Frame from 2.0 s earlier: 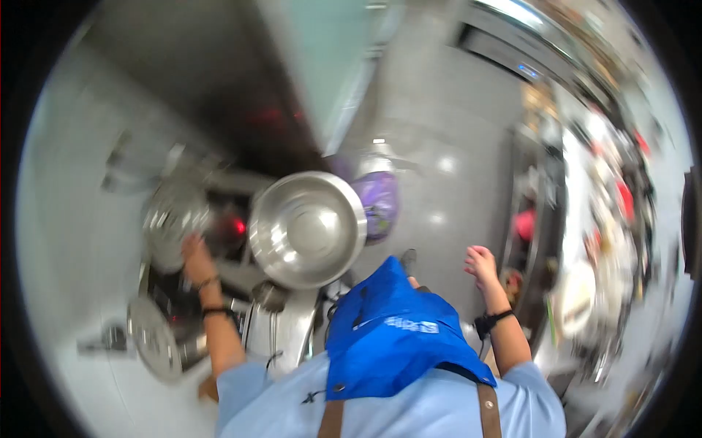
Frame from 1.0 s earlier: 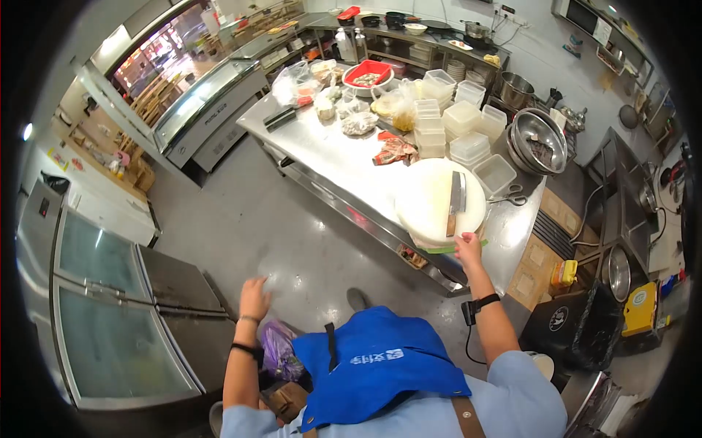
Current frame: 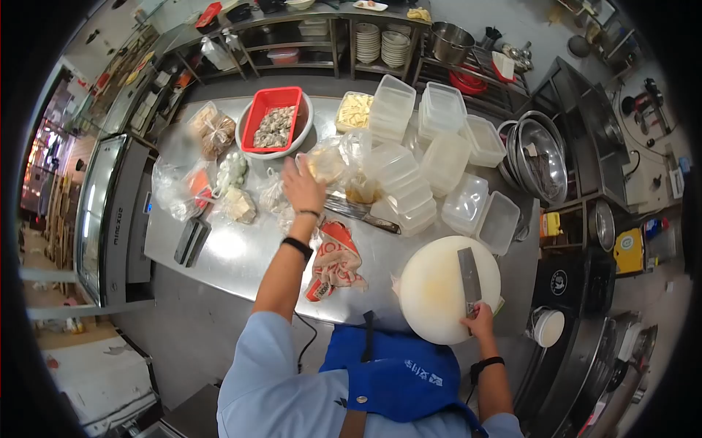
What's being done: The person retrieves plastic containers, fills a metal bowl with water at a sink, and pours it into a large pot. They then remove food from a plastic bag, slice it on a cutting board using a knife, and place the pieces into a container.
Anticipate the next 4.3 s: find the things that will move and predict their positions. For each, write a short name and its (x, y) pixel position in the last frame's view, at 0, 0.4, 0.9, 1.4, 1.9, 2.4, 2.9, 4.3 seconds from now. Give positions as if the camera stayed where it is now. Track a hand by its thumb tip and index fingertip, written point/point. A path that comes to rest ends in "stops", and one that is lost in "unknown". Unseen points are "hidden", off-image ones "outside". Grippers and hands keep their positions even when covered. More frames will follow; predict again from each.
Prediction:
cleaver with wooden handle: (471, 279) (470, 279) (470, 278) (470, 278) (470, 278) (470, 278) (470, 278) (491, 289)
clear plastic food bag: (325, 163) (290, 166) (452, 355) (408, 314) (385, 302) (519, 241) (605, 298) hidden
curved yellow sausage: hidden hidden hidden hidden hidden (382, 279) (389, 244) (445, 277)
curved yellow sausage: hidden hidden hidden hidden hidden (380, 310) (413, 277) (436, 303)
left hand: (320, 172)/(306, 163) (325, 181)/(329, 186) (424, 336)/(434, 334) (413, 310)/(408, 290) (382, 283)/(390, 268) (386, 296)/(388, 292) (404, 258)/(398, 260) (453, 319)/(448, 308)
right hand: (462, 319)/(476, 309) (468, 310)/(478, 302) (442, 299)/(414, 308) (433, 298)/(412, 295) (415, 305)/(427, 311) (585, 248)/(571, 254) (619, 322)/(618, 321) (501, 313)/(504, 298)

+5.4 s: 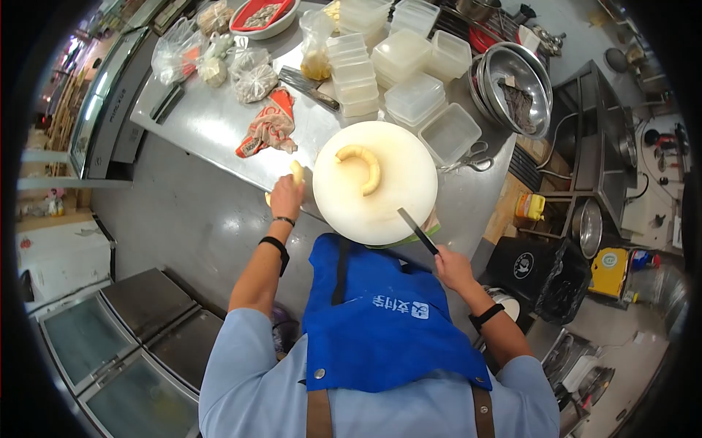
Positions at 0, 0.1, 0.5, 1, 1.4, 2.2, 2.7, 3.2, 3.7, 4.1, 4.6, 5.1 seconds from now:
cleaver with wooden handle: (416, 229) (420, 225) (422, 219) (411, 199) (395, 210) (396, 204) (387, 210) (387, 216) (376, 199) (367, 197) (367, 208) (366, 215)
curved yellow sausage: (369, 160) (369, 160) (374, 174) (348, 190) (349, 192) (341, 195) (339, 201) (338, 202) (333, 208) (335, 208) (328, 212) (326, 214)
curved yellow sausage: (295, 175) (291, 159) (301, 161) stops
left hand: (303, 185)/(292, 176) (298, 169)/(287, 161) (370, 163)/(380, 161) (373, 204)/(370, 192) (377, 209)/(383, 201) (373, 212)/(380, 204) (373, 216)/(378, 206) (370, 216)/(375, 204) (368, 216)/(371, 208) (369, 218)/(372, 210) (364, 219)/(365, 212) (358, 220)/(361, 213)
right hand: (436, 257)/(438, 252) (439, 256)/(441, 251) (434, 248)/(437, 246) (422, 229)/(424, 224) (421, 239)/(422, 235) (418, 232)/(419, 227) (408, 239)/(410, 235) (410, 244)/(411, 241) (398, 230)/(399, 228) (389, 226)/(391, 223) (388, 234)/(389, 231) (385, 242)/(387, 239)

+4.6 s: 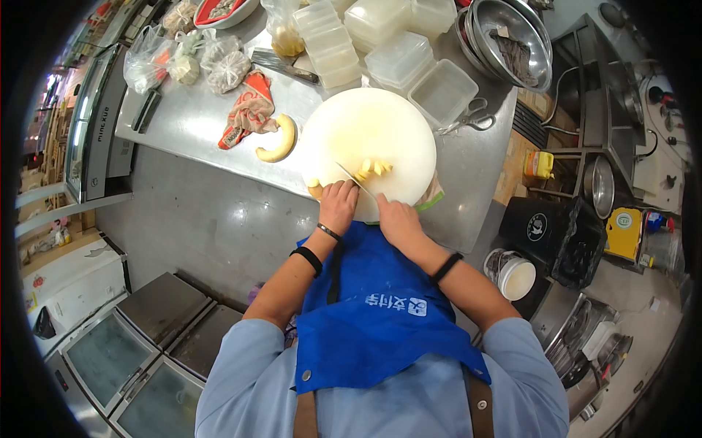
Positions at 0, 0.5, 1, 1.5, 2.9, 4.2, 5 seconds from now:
cleaver with wooden handle: (359, 183) (357, 190) (355, 197) (348, 199) (458, 202) (442, 187) (432, 138)
curved yellow sausage: (318, 193) (317, 195) (313, 196) (307, 196) (339, 142) stops
left hand: (357, 196)/(357, 187) (351, 198)/(353, 189) (346, 200)/(347, 192) (338, 203)/(339, 196) (338, 5)/outside (410, 67)/(387, 50) (384, 83)/(380, 72)
right hand: (385, 209)/(386, 206) (383, 218)/(385, 215) (382, 227)/(384, 222) (377, 233)/(379, 228) (444, 243)/(449, 237) (430, 231)/(434, 229) (408, 164)/(433, 147)

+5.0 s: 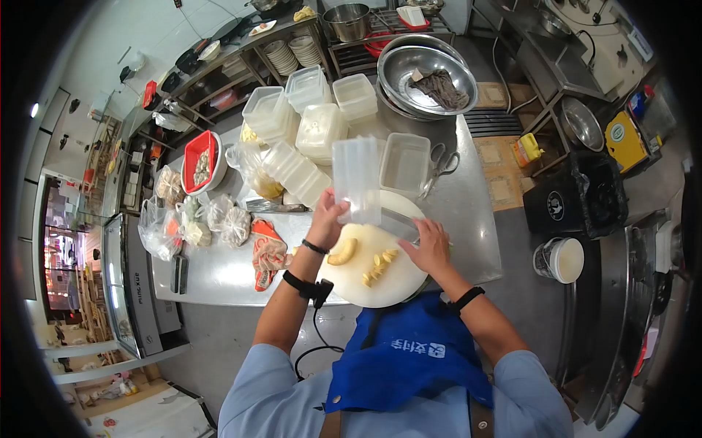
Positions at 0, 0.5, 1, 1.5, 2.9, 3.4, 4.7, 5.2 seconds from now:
cleaver with wooden handle: (399, 226) (406, 234) (406, 234) (396, 230) (426, 263) (429, 261) (453, 252) (444, 250)
clear rectangular plastic container: (356, 181) (426, 192) (437, 227) (359, 197) (364, 190) stops
bunch of yellow sausage slices: (380, 267) (380, 267) (380, 267) (380, 267) (377, 262) (375, 264) (376, 206) (376, 211)
left hand: (347, 203)/(341, 192) (403, 204)/(398, 187) (417, 218)/(408, 198) (348, 203)/(347, 200) (385, 266)/(376, 256) (380, 272)/(373, 264) (380, 204)/(385, 198) (368, 290)/(365, 282)
right hand: (403, 244)/(415, 219) (428, 205)/(452, 186) (445, 226)/(462, 215) (422, 245)/(419, 232) (447, 282)/(445, 281) (448, 281)/(447, 281) (461, 278)/(457, 276) (456, 275)/(454, 271)

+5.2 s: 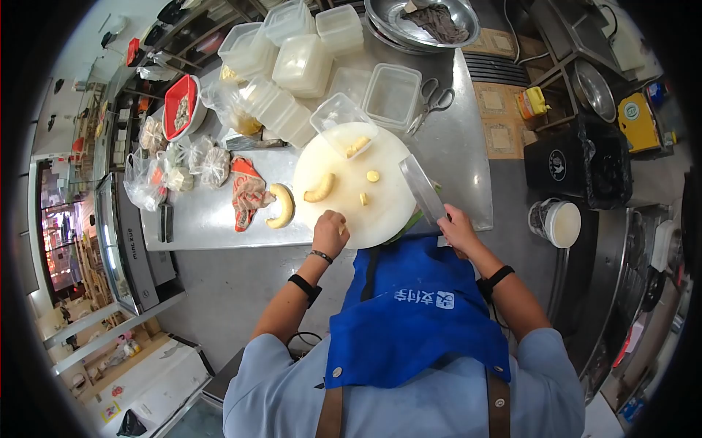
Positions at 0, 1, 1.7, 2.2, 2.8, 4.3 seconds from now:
cleaver with wooden handle: (422, 191) (437, 190) (444, 186) stops
bunch of yellow sausage slices: (356, 147) (356, 147) (356, 147) (368, 134) stops
left hand: (345, 230)/(342, 221) (371, 192)/(377, 186) (375, 172)/(374, 164) (365, 126)/(359, 123) (372, 136)/(360, 117) (370, 139)/(362, 126)
right hand: (441, 220)/(440, 216) (452, 219)/(454, 218) (456, 216)/(456, 215) stops

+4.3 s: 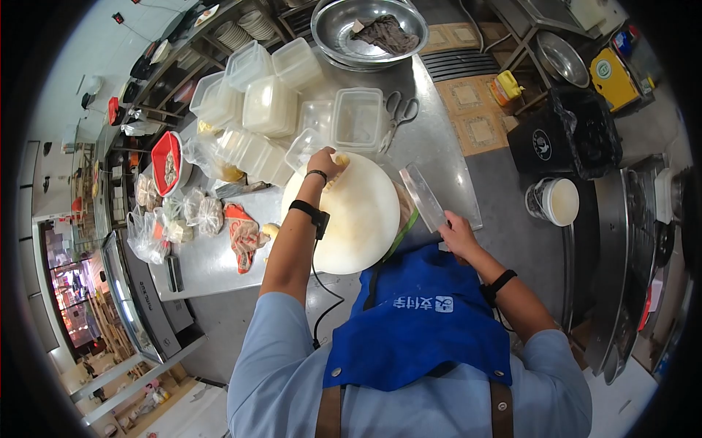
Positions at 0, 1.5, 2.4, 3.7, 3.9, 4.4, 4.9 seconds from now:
cleaver with wooden handle: (422, 198) (421, 201) (421, 197) (346, 237) (350, 238) (325, 229) (332, 235)
curved yellow sausage: (310, 222) (310, 222) (310, 222) (326, 242) stops
clear rectangular plastic container: (313, 153) (319, 164) (323, 168) stops
bunch of yellow sausage slices: (340, 161) (334, 183) stops
left hand: (344, 167)/(334, 156) (337, 174)/(348, 170) (321, 181)/(318, 182) (337, 241)/(333, 238) (337, 241)/(334, 237) (339, 244)/(336, 239) (341, 247)/(338, 243)
right hand: (442, 226)/(441, 224) (439, 229)/(439, 226) (439, 225)/(439, 221) (382, 246)/(383, 242) (387, 246)/(389, 242) (355, 235)/(357, 230) (365, 242)/(366, 238)

